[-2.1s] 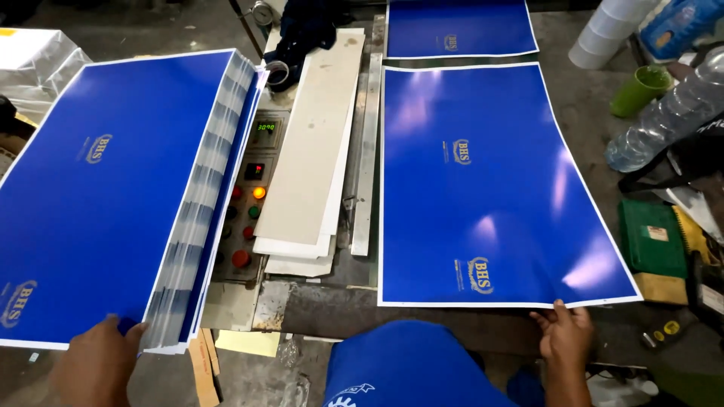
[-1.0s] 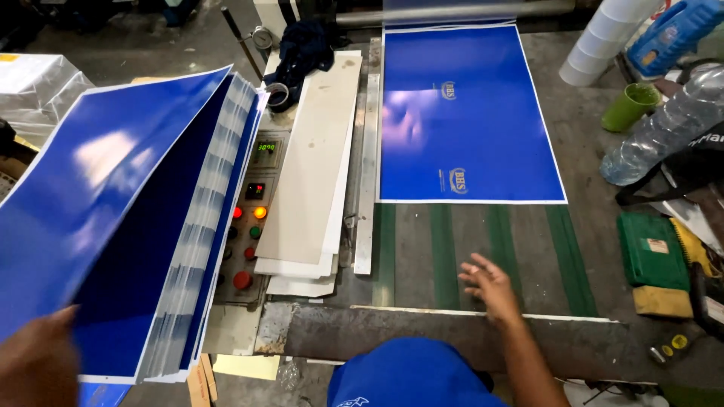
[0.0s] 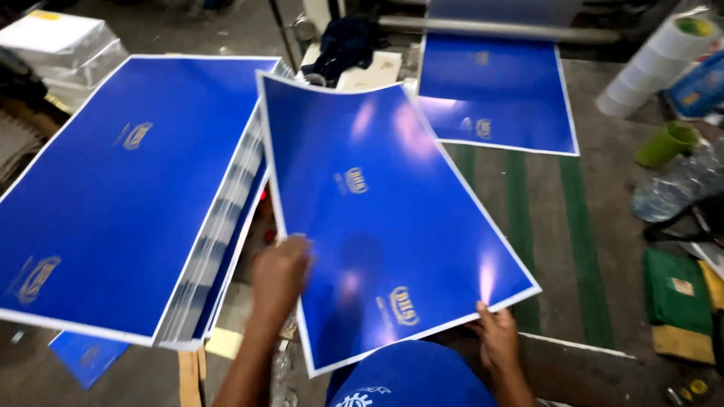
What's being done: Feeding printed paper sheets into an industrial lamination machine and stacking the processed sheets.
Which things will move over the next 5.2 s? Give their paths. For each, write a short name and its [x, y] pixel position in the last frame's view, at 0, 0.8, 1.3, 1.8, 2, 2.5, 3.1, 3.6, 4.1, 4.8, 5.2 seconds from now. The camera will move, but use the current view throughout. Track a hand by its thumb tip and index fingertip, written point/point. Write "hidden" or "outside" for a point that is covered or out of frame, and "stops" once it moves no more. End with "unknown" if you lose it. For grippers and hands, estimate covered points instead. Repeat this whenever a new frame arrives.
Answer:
blue printed sheet: [379, 220] [520, 207] [524, 187] [509, 70] [509, 70] [509, 70] [509, 70] [509, 70] [509, 70] [509, 70] hidden
blue printed sheet: [130, 187] [130, 187] [176, 154] [236, 170] [284, 182] [335, 217] [461, 201] [521, 220] [545, 194] [527, 133] [527, 133]
blue printed sheet: hidden hidden hidden [128, 188] [128, 188] [128, 188] [128, 188] [161, 159] [169, 147] [238, 197] [297, 216]
left hand: [310, 258]/[307, 248] [155, 306]/[140, 308] [111, 331]/[100, 327] unknown
right hand: [478, 303]/[476, 300] [595, 344]/[602, 337] [563, 308]/[568, 301] [520, 274]/[525, 266] [457, 285]/[455, 271] [435, 297]/[432, 293] [547, 301]/[553, 293] [599, 342]/[603, 339] [572, 328]/[582, 319] [503, 288]/[505, 277] [413, 324]/[410, 309]

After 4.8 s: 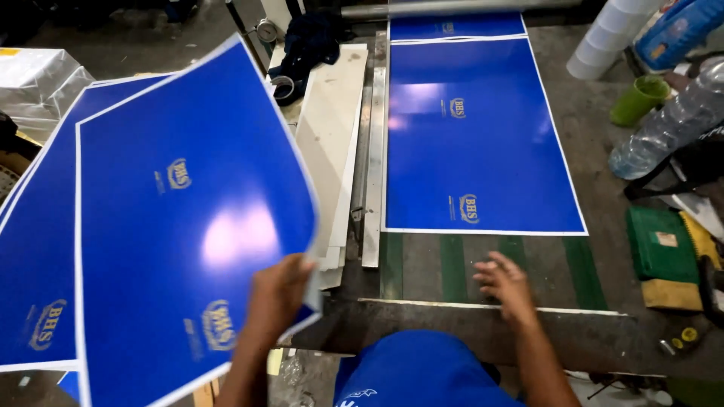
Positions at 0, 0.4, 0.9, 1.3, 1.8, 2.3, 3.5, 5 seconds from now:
blue printed sheet: [192, 226] [270, 230] [368, 210] [434, 190] [494, 191] [498, 185] [474, 112] [474, 112]
blue printed sheet: [40, 249] [40, 249] [40, 249] [40, 249] [134, 190] [131, 182] [288, 224] [491, 199]
blue printed sheet: hidden hidden hidden hidden hidden [149, 266] [149, 266] [120, 207]
left hand: [309, 267]/[304, 261] [421, 249]/[410, 246] [371, 270]/[359, 244] [193, 304]/[160, 303] [157, 330]/[143, 336] [76, 302]/[64, 313] [432, 253]/[422, 244] [177, 283]/[156, 309]
right hand: [491, 264]/[492, 253] [409, 314]/[404, 300] [464, 288]/[460, 283] [526, 286]/[528, 272] [582, 306]/[585, 295] [569, 303]/[573, 291] [414, 305]/[410, 296] [580, 311]/[582, 305]

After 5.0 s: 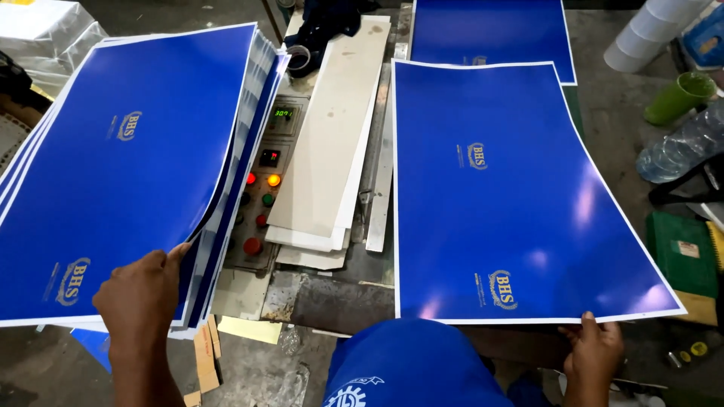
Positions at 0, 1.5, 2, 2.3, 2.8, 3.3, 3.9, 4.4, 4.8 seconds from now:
blue printed sheet: [509, 192] [502, 111] [481, 15] outside outside outside outside outside hidden
blue printed sheet: [124, 170] [121, 167] [129, 156] [129, 156] [204, 108] [375, 77] [504, 135] [488, 85] [504, 33]
blue printed sheet: hidden hidden hidden hidden hidden [210, 174] [198, 151] [205, 140] [219, 138]
left hand: [180, 251]/[158, 275] [157, 269]/[154, 265] [162, 268]/[156, 264] [160, 278]/[156, 273] [393, 213]/[382, 177] [392, 251]/[391, 226] [268, 238]/[266, 229] [237, 221]/[236, 217] [260, 235]/[259, 228]
right hand: [587, 313]/[589, 308] [566, 244]/[570, 235] [538, 133]/[539, 127] [528, 143]/[538, 144] [399, 263]/[390, 233] [516, 234]/[520, 227] [589, 272]/[594, 268] [544, 193]/[543, 188] [520, 228]/[519, 221]

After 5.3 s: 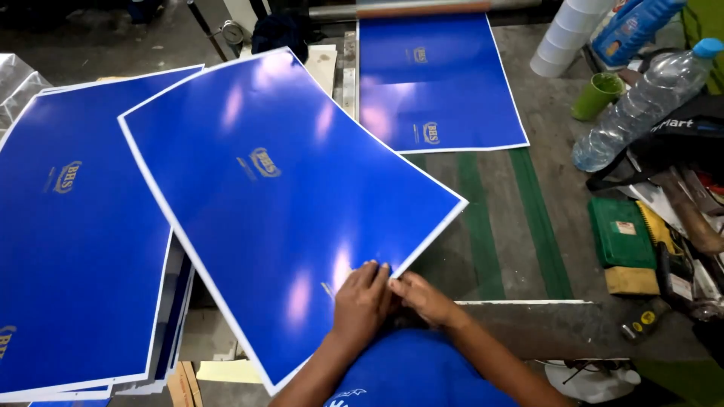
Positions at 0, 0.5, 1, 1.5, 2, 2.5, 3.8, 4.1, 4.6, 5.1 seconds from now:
blue printed sheet: [288, 209] [363, 208] [461, 182] [472, 167] [449, 132] [431, 43] stops
blue printed sheet: [74, 237] [74, 237] [74, 237] [91, 186] [68, 193] [120, 234] [447, 199] [462, 198] [470, 178] [387, 84]
blue printed sheet: hidden hidden hidden hidden [123, 282] [123, 282] [92, 224] [130, 233] [151, 229] [170, 239]
left hand: [389, 285]/[383, 266] [300, 274]/[295, 259] [157, 321]/[105, 336] [125, 315]/[97, 336] [82, 325]/[72, 337] [285, 265]/[277, 273] [220, 313]/[198, 314] [236, 286]/[230, 296] [268, 272]/[262, 280] [304, 283]/[301, 265]
right hand: [393, 286]/[381, 280] [449, 283]/[447, 274] [521, 288]/[525, 275] [512, 286]/[517, 276] [475, 232]/[477, 226] [412, 274]/[407, 261] [545, 299]/[549, 286] [555, 314]/[556, 305] [535, 286]/[534, 282] [490, 264]/[493, 253]

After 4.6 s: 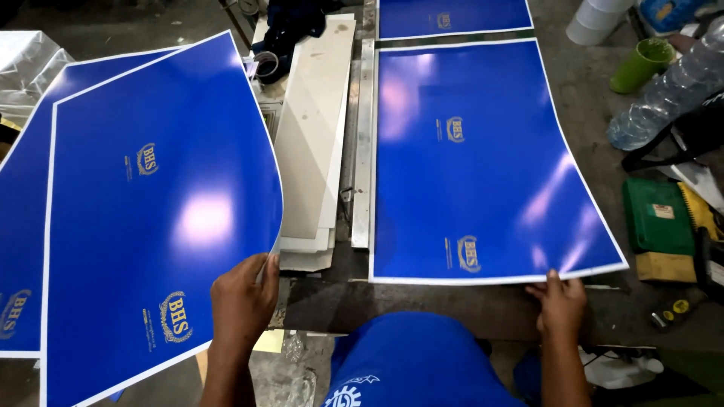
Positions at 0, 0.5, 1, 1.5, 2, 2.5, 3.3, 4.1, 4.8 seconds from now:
blue printed sheet: [481, 164] [388, 60] [388, 60] [388, 60] [388, 60] [388, 60] [388, 60] hidden hidden
blue printed sheet: [158, 215] [173, 226] [266, 215] [408, 166] [475, 182] [475, 172] [463, 137] [416, 119] [416, 119]
blue printed sheet: [25, 215] [25, 215] [25, 215] [25, 215] [47, 234] [97, 223] [141, 233] [260, 210] [458, 173]
left hand: [276, 258]/[271, 265] [312, 268]/[309, 251] [433, 251]/[424, 223] [212, 268]/[208, 257] [135, 328]/[122, 336] [210, 264]/[207, 275] [291, 254]/[287, 246] [416, 257]/[407, 234] [180, 290]/[142, 287]
right hand: [553, 273]/[553, 269] [506, 249]/[509, 239] [419, 281]/[416, 278] [516, 270]/[517, 270] [575, 288]/[575, 279] [572, 294]/[575, 284] [539, 235]/[538, 230] [426, 277]/[422, 270] [566, 272]/[574, 260]

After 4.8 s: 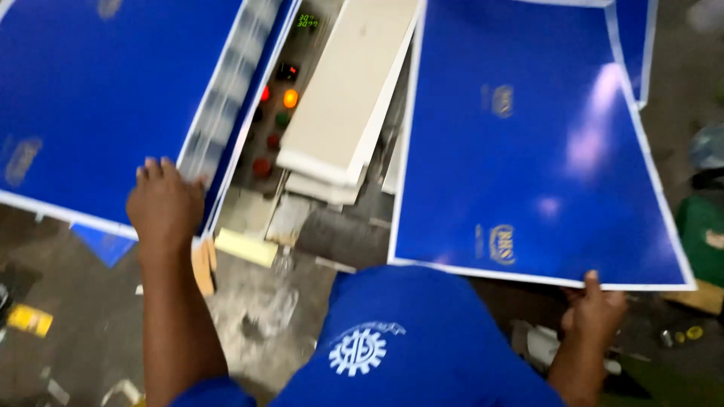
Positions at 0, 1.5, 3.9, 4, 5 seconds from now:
blue printed sheet: [526, 141] [559, 122] outside stops
blue printed sheet: [96, 102] [180, 87] [550, 166] [548, 166] [592, 64]
blue printed sheet: hidden [38, 27] outside [94, 2] [303, 108]
left hand: [201, 180]/[163, 165] [290, 155]/[282, 159] [62, 132]/[61, 129] [83, 144]/[81, 142] [432, 189]/[432, 173]
right hand: [588, 274]/[602, 264] [583, 236]/[587, 232] [583, 297]/[588, 294] [581, 295]/[588, 290] [442, 248]/[447, 217]

